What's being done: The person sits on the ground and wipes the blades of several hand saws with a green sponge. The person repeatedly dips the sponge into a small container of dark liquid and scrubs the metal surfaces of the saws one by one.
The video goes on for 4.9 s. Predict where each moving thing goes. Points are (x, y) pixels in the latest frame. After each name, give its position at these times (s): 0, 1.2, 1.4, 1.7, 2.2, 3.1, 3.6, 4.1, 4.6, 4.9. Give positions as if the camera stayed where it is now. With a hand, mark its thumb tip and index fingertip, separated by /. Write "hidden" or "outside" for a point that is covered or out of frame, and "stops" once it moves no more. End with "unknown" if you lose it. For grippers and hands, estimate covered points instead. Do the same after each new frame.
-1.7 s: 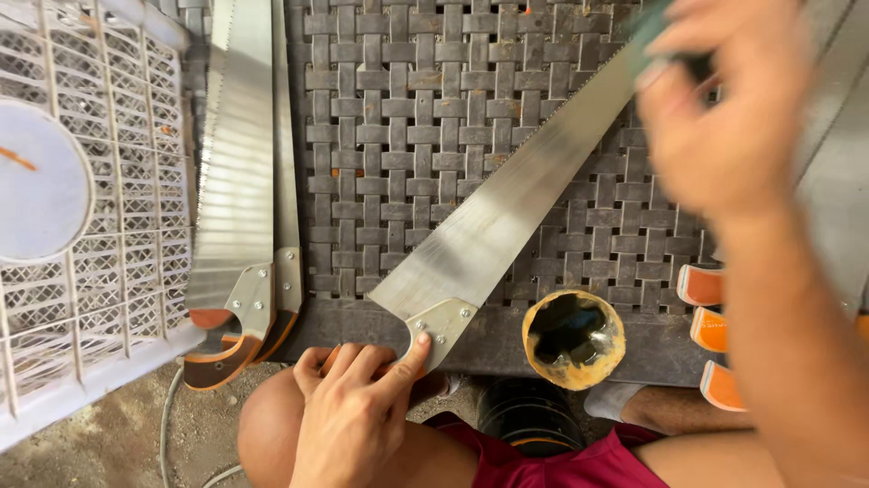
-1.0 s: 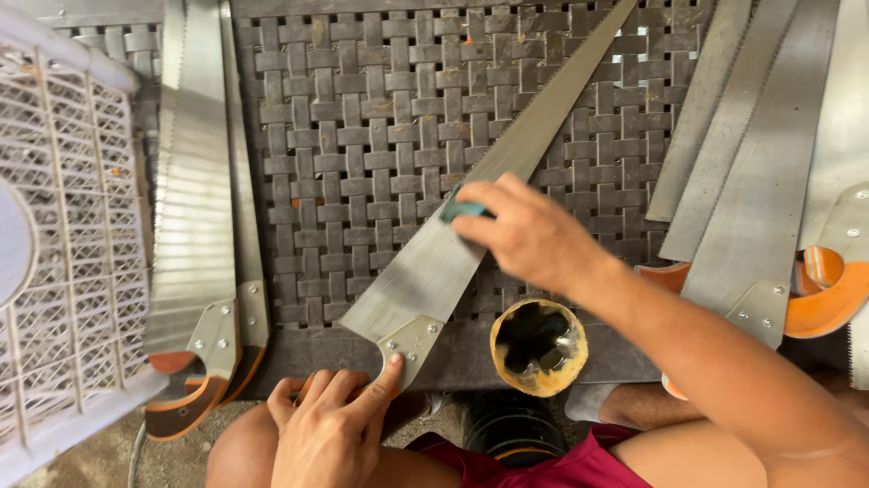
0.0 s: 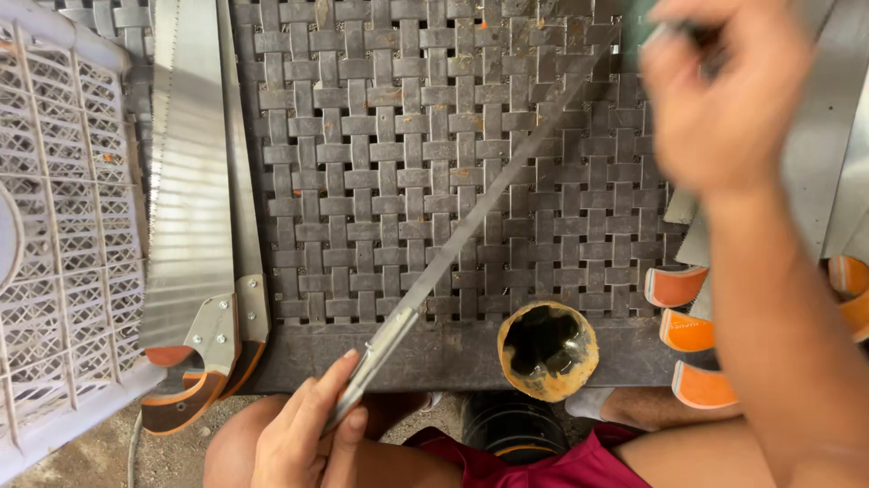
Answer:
green sponge: (641, 34) hidden hidden (792, 201) (725, 309) (698, 308) (762, 316) outside outside outside
hand saw with orange handle: (455, 244) (439, 235) (406, 223) (378, 229) (293, 241) (176, 249) (174, 212) stops
hand saw with orange handle: (821, 163) (821, 163) (821, 163) (821, 163) (821, 163) (821, 163) (821, 163) (778, 230) (804, 193) (568, 192)
left hand: (359, 407)/(349, 355) (329, 395)/(314, 362) (275, 385)/(300, 359) (274, 377)/(290, 359) (212, 431)/(224, 408) (201, 396)/(161, 382) (178, 386)/(152, 375) (765, 401)/(735, 365) (748, 360)/(730, 294) (486, 341)/(495, 331)

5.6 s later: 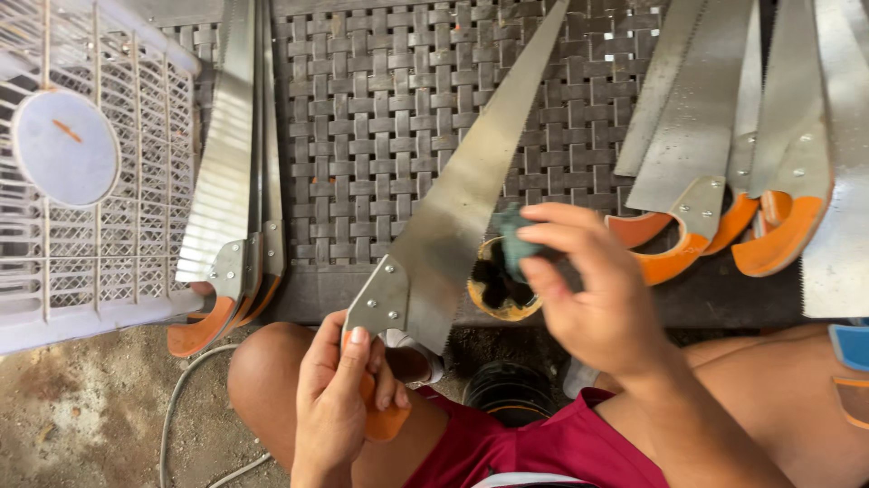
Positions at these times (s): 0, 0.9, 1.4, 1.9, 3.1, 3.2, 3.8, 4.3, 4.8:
green sponge: (515, 240) (448, 140) (528, 37) hidden (486, 86) (512, 58) outside (427, 217) (436, 191)
hand saw with orange handle: (448, 230) (422, 228) (426, 249) (413, 223) (415, 229) (415, 233) (432, 230) (415, 204) (424, 225)
left hand: (357, 329)/(377, 320) (311, 337)/(336, 323) (302, 362)/(300, 337) (278, 353)/(303, 312) (302, 350)/(310, 304) (314, 350)/(309, 313) (334, 355)/(345, 332) (378, 342)/(385, 300) (383, 356)/(395, 310)
right hand: (526, 265)/(531, 237) (459, 155)/(438, 140) (543, 42)/(530, 32) (627, 8)/(619, 10) (499, 100)/(486, 86) (524, 68)/(513, 56) outside (442, 239)/(427, 222) (457, 205)/(436, 197)

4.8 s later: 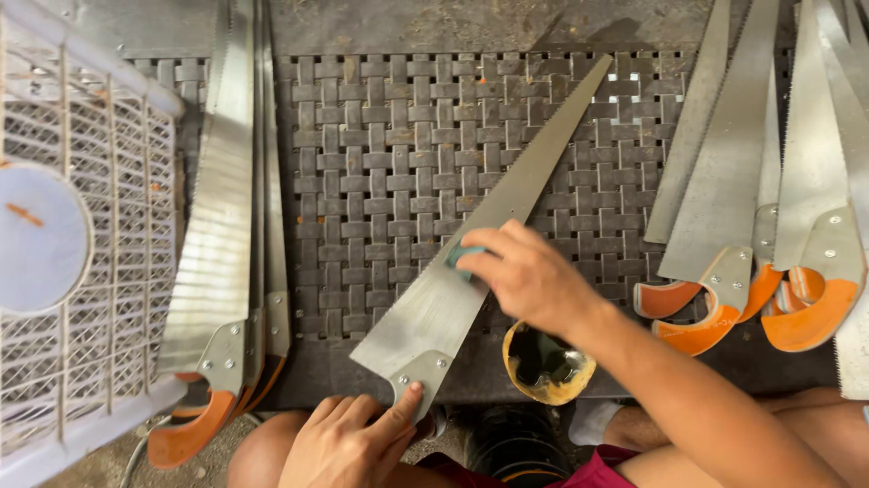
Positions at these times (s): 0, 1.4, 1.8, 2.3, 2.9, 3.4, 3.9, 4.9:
green sponge: (464, 258) (383, 323) (426, 264) (557, 102) (585, 65) (363, 348) (468, 228) (638, 62)
hand saw with orange handle: (448, 291) (457, 270) (435, 301) (452, 279) (454, 277) (463, 265) (445, 282) (455, 275)
left hand: (403, 436)/(416, 384) (391, 433)/(415, 387) (396, 431)/(419, 380) (412, 436)/(411, 388) (391, 442)/(415, 385) (403, 429)/(417, 391) (392, 431)/(415, 379) (382, 441)/(397, 382)
right hand: (487, 272)/(465, 265) (412, 348)/(386, 334) (447, 281)/(428, 275) (577, 115)/(558, 106) (593, 88)/(591, 79) (386, 382)/(363, 369) (490, 245)/(472, 240) (637, 97)/(637, 87)

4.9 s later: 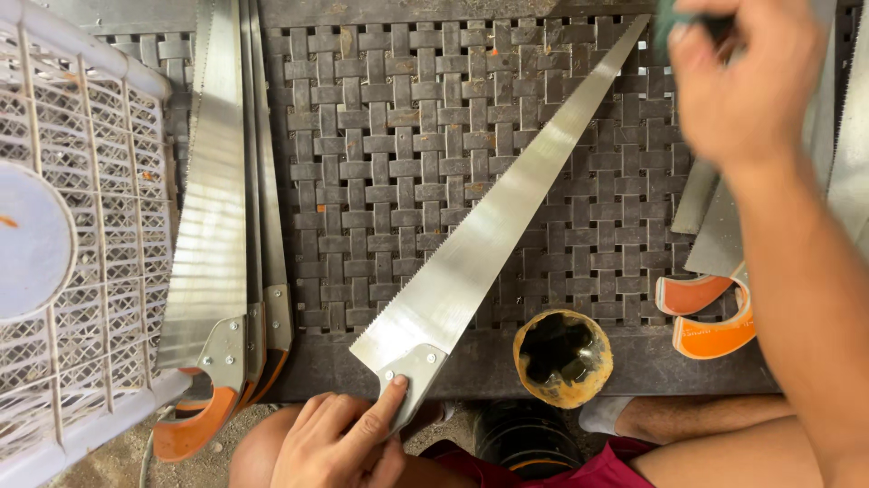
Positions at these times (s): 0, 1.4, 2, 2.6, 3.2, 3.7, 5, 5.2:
green sponge: (676, 27) hidden (796, 250) (764, 285) (777, 298) outside outside outside
hand saw with orange handle: (462, 271) (452, 273) (458, 261) (196, 251) (201, 242) (192, 228) stops
hand saw with orange handle: (720, 237) (720, 237) (720, 237) (720, 237) (720, 237) (720, 237) (463, 142) (493, 170)
left hand: (387, 437)/(401, 379) (381, 426)/(394, 378) (394, 410)/(414, 361) (212, 414)/(180, 392) (232, 397)/(217, 361) (648, 375)/(629, 362) (385, 246)/(392, 257) (411, 257)/(417, 262)
right hand: (672, 70)/(673, 58) outside/(765, 2) (792, 267)/(815, 258) (765, 303)/(786, 291) (778, 316)/(802, 301) outside outside outside

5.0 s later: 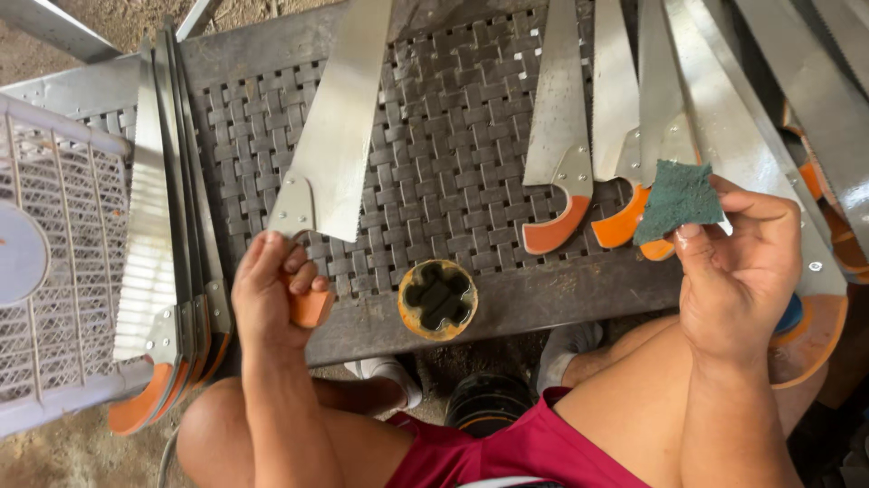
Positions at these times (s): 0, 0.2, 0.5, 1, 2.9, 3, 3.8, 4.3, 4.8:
green sponge: (679, 201) (671, 200) (653, 200) (381, 222) hidden (409, 67) (416, 157) (493, 45) (431, 106)
hand saw with orange handle: (333, 142) (355, 158) (355, 186) (383, 206) (386, 221) (383, 215) (377, 224) (387, 220) (387, 221)
left hand: (281, 231)/(290, 240) (297, 234)/(304, 238) (325, 303)/(329, 267) (343, 334)/(355, 287) (341, 354)/(350, 296) (340, 350)/(349, 293) (332, 345)/(350, 290) (327, 358)/(350, 300) (336, 365)/(354, 301)
right hand: (683, 225)/(724, 207) (677, 227)/(715, 203) (657, 224)/(689, 204) (401, 241)/(384, 217) unknown

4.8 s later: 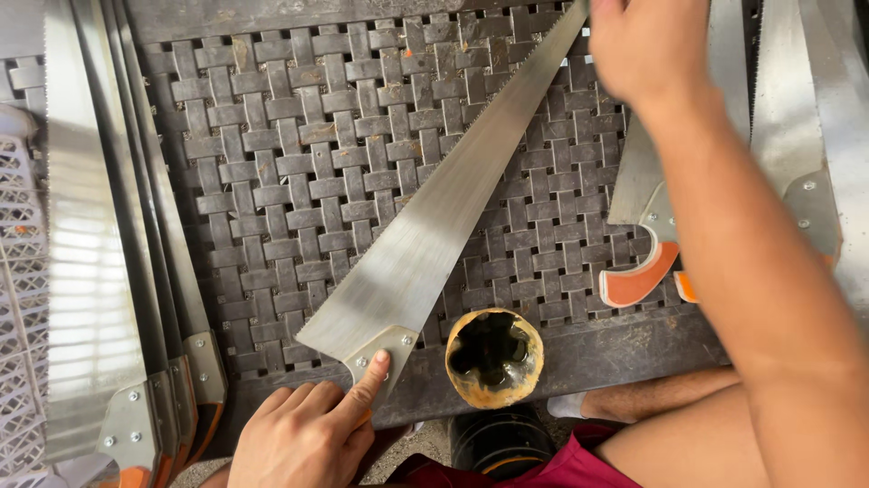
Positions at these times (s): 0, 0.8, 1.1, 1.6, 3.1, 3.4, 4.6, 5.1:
green sponge: (497, 108) (354, 268) (534, 58) hidden hidden hidden (466, 135) hidden
hand saw with orange handle: (421, 244) (433, 221) (418, 243) (401, 244) (389, 244) (388, 257) (387, 248) (388, 247)
left hand: (365, 429)/(386, 350) (368, 419)/(390, 345) (362, 423)/(388, 348) (278, 372)/(274, 328) (246, 372)/(247, 339) (250, 366)/(260, 331) (255, 365)/(262, 331) (245, 372)/(250, 338)
right hand: outside (382, 297)/(362, 288) (560, 71)/(536, 65) unknown

